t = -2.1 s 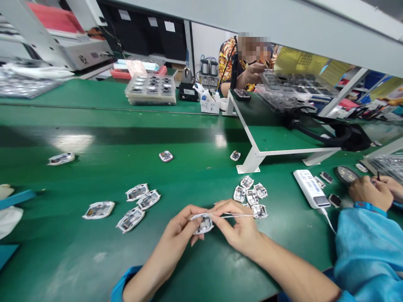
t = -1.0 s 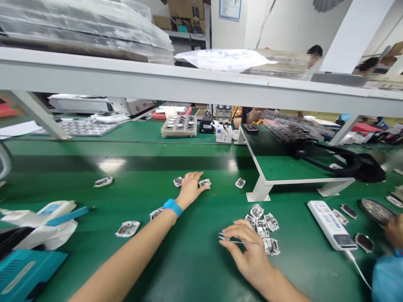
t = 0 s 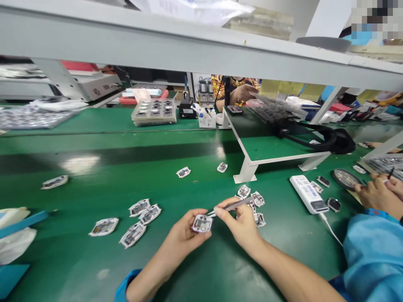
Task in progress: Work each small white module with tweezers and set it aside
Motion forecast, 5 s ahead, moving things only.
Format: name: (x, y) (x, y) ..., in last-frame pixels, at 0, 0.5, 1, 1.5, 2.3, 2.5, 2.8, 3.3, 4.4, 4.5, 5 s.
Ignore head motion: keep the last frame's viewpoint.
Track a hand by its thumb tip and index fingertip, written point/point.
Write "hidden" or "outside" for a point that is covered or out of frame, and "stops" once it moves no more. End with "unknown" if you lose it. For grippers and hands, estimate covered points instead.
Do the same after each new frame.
metal tweezers: (230, 207) (224, 220) (225, 210) (228, 207) (229, 207) (228, 208) (227, 210) stops
small white module: (202, 223) (198, 226) (190, 221) (189, 221) (195, 221) (195, 221) (193, 222) (195, 220) (197, 222) stops
left hand: (212, 230)/(207, 214) (212, 236)/(208, 224) (200, 218)/(202, 220) (203, 218)/(205, 218) (206, 228)/(207, 219) (206, 228)/(207, 219) (205, 222)/(207, 218) (201, 218)/(206, 216) (204, 227)/(208, 220) (205, 227)/(209, 220) (205, 232)/(211, 221)
right hand: (216, 209)/(217, 209) (205, 224)/(206, 225) (210, 214)/(212, 214) (213, 212)/(214, 212) (212, 213)/(214, 214) (212, 213)/(214, 214) (211, 215)/(212, 216) stops

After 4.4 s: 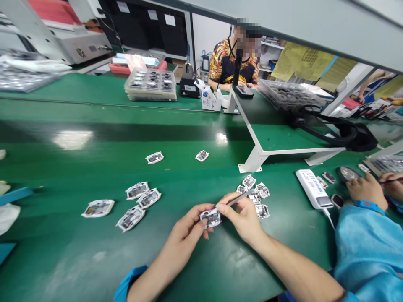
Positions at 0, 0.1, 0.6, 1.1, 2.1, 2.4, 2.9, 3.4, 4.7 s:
metal tweezers: (232, 202) (232, 202) (234, 202) (235, 204) (234, 203) (235, 202) (236, 204) (239, 221) (233, 208)
small white module: (210, 218) (210, 218) (210, 220) (210, 219) (211, 219) (212, 219) (207, 224) (202, 225) (203, 226)
left hand: (210, 218)/(214, 210) (211, 218)/(214, 210) (211, 222)/(216, 211) (209, 216)/(215, 213) (210, 220)/(216, 212) (212, 217)/(216, 212) (207, 207)/(211, 212) (207, 208)/(208, 214) (211, 211)/(211, 219)
right hand: (217, 205)/(219, 206) (217, 204)/(219, 206) (217, 206)/(220, 207) (216, 208)/(218, 209) (217, 206)/(219, 208) (217, 206)/(219, 208) (217, 207)/(218, 204) (214, 223)/(213, 223) (216, 212)/(216, 214)

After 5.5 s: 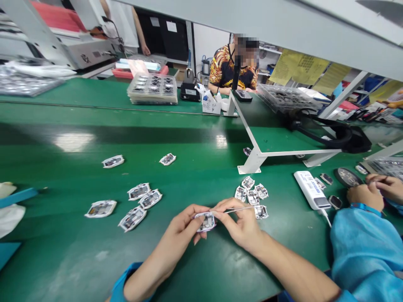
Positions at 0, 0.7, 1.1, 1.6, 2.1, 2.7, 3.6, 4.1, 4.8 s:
metal tweezers: (233, 211) (234, 207) (231, 215) (230, 217) (229, 220) (241, 198) (238, 199) (238, 199) (235, 215)
small white module: (205, 221) (212, 215) (198, 166) (185, 152) stops
small white module: (167, 159) (167, 159) (167, 159) (144, 161) (157, 166) (227, 214) (207, 214) (205, 213) (200, 218)
left hand: (210, 213)/(211, 214) (211, 217)/(209, 206) (202, 166)/(200, 160) (181, 151)/(177, 145) (168, 156)/(167, 155) (209, 200)/(210, 193) (215, 212)/(214, 203) (215, 213)/(213, 203) (211, 210)/(213, 206)
right hand: (215, 214)/(215, 215) (218, 208)/(218, 207) (218, 214)/(216, 214) (215, 217)/(215, 217) (214, 221)/(214, 219) (227, 199)/(226, 198) (222, 200)/(222, 199) (222, 201)/(222, 199) (212, 216)/(211, 217)

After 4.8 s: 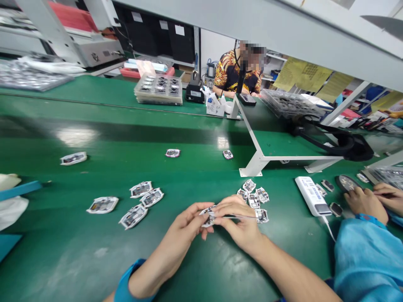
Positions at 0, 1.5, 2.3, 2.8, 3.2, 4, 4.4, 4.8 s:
metal tweezers: (237, 217) (237, 202) (239, 201) (239, 201) (238, 200) (237, 206) (239, 200) (237, 200)
right hand: (214, 217)/(213, 218) (221, 204)/(222, 205) (221, 205)/(223, 204) (222, 204)/(224, 205) (222, 202)/(225, 203) (220, 209)/(221, 208) (223, 202)/(224, 203) (222, 203)/(224, 204)

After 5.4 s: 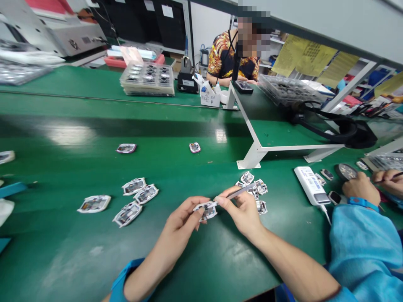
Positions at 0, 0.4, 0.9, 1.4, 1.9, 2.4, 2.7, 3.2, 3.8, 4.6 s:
metal tweezers: (234, 194) (234, 196) (236, 197) (237, 202) (235, 203) (234, 209) (230, 205) (235, 197) stops
left hand: (207, 206)/(210, 204) (209, 205)/(210, 204) (211, 208)/(211, 204) (210, 204)/(210, 201) (208, 206)/(213, 204) (211, 204)/(213, 204) (209, 205)/(212, 204) (206, 208)/(211, 204) (211, 214)/(215, 206) (212, 220)/(216, 209)
right hand: (217, 198)/(218, 199) (217, 199)/(217, 200) (218, 199)/(217, 201) (217, 204)/(217, 205) (216, 205)/(216, 207) (211, 211)/(212, 213) (214, 207)/(214, 209) (217, 201)/(218, 202) (217, 200)/(219, 200) (215, 203)/(218, 203)

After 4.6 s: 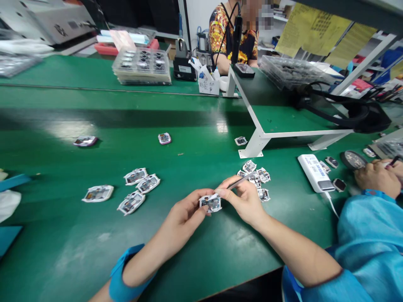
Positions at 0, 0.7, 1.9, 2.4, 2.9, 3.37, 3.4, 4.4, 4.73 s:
metal tweezers: (236, 184) (238, 182) (239, 202) (236, 193) (234, 194) (235, 192) stops
small white module: (210, 203) (209, 200) (203, 207) (204, 206) (205, 207) (206, 207) stops
left hand: (214, 207)/(218, 196) (207, 194)/(213, 192) (207, 192)/(209, 198) (208, 193)/(210, 199) (211, 194)/(211, 200) (209, 194)/(211, 198) (209, 194)/(211, 199) (210, 193)/(211, 198) (211, 196)/(212, 198)
right hand: (216, 190)/(219, 191) (219, 187)/(220, 185) (214, 203)/(214, 205) (216, 197)/(216, 197) stops

